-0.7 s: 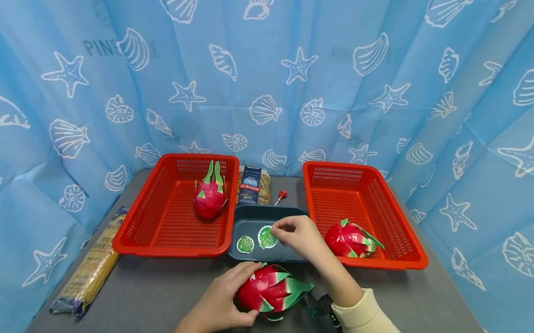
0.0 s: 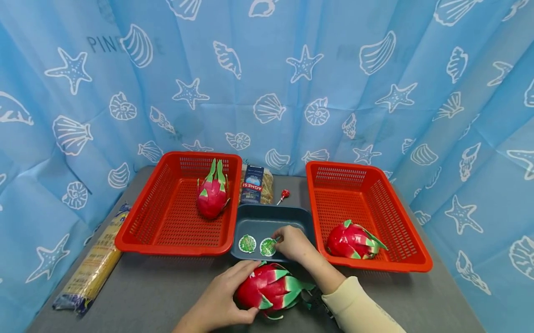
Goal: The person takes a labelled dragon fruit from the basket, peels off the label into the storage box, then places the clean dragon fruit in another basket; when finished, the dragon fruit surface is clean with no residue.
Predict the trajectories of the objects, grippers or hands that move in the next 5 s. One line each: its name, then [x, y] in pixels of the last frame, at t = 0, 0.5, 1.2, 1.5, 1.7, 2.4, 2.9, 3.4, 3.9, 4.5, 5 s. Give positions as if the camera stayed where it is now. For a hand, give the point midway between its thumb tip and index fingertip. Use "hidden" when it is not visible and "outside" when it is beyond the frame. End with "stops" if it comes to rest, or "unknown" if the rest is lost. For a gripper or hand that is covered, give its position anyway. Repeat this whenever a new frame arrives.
red dragon fruit: [267, 288] [266, 289] [267, 290] [267, 292] [267, 292] [266, 292] [267, 292] [276, 285] [313, 220] [345, 184] [338, 198]
left hand: [268, 286] [268, 285] [269, 287] [271, 289] [270, 289] [271, 289] [270, 288] [276, 284] [317, 219] [351, 180] [350, 196]
right hand: [278, 244] [278, 239] [328, 210] [370, 206] [398, 205] [437, 226] [418, 236] stops

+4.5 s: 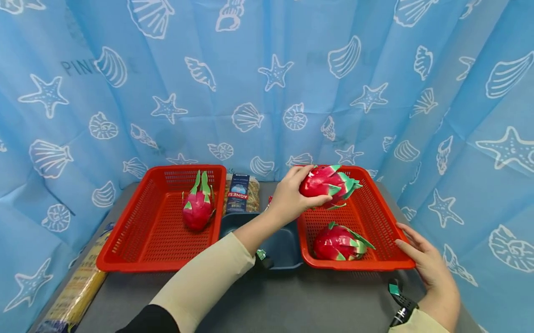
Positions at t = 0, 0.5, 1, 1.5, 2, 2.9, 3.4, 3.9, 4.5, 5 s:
red dragon fruit: [325, 186] [323, 200] [323, 206] [323, 205] stops
left hand: [328, 181] [332, 197] [331, 205] [330, 196] [315, 196] [199, 198] [140, 194] [113, 207] [120, 222] [119, 226]
right hand: [400, 230] [402, 228] [401, 228] [402, 228] [401, 228] [401, 229] [400, 229] [400, 228] [400, 229] [401, 207]

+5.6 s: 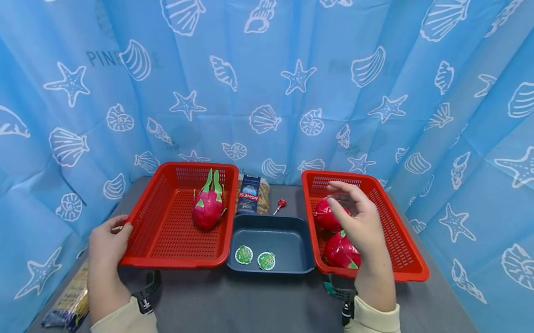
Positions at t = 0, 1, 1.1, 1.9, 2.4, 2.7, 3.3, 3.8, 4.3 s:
pink-red dragon fruit with long green leaves: [209, 207] [209, 207] [208, 206] [207, 210] [201, 208] [189, 202] [194, 196] [233, 241] [262, 302]
round green and white label: hidden hidden hidden hidden hidden hidden [194, 222] [230, 274] outside
right hand: [334, 193] [216, 187] [213, 188] [209, 197] [204, 195] [195, 187] [211, 178] [253, 220] [281, 284]

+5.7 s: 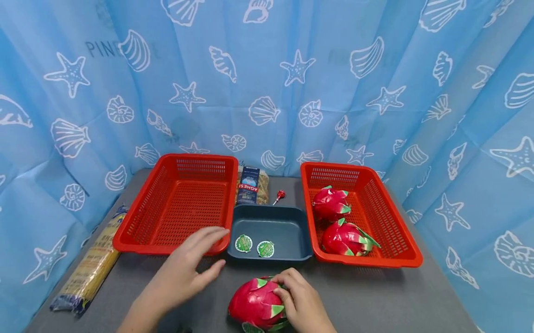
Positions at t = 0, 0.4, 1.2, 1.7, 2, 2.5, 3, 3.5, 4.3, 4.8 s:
pink-red dragon fruit with long green leaves: [259, 304] [261, 303] [258, 295] [256, 294] [255, 292] [253, 292] [254, 291] [253, 291] [247, 286] [247, 286]
round green and white label: [253, 327] [252, 327] [255, 318] [254, 293] [252, 290] [250, 291] [259, 247] [255, 219] [260, 228] [261, 231]
left hand: [232, 249] [259, 305] [260, 299] [257, 288] [255, 285] [254, 285] [253, 284] [251, 285] [244, 280] [244, 280]
right hand: [277, 288] [277, 288] [280, 275] [274, 276] [261, 281] [252, 279] [264, 239] [267, 217] [272, 228] [270, 222]

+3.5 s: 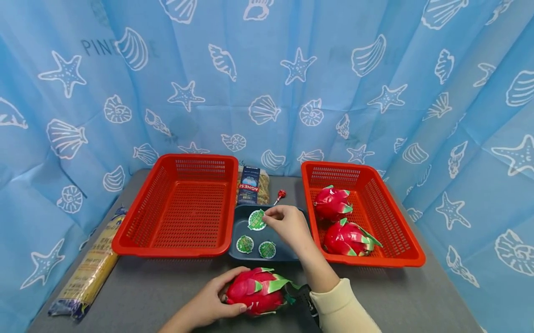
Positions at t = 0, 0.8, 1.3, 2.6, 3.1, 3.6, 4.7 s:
pink-red dragon fruit with long green leaves: [255, 292] [250, 287] [250, 288] [251, 287] [252, 287] [258, 284] [315, 152]
round green and white label: [257, 220] [262, 228] stops
left hand: [254, 287] [247, 282] [246, 282] [247, 281] [248, 280] [253, 272] [317, 146]
right hand: [269, 218] [273, 229] [272, 223] [413, 210] [416, 234] stops

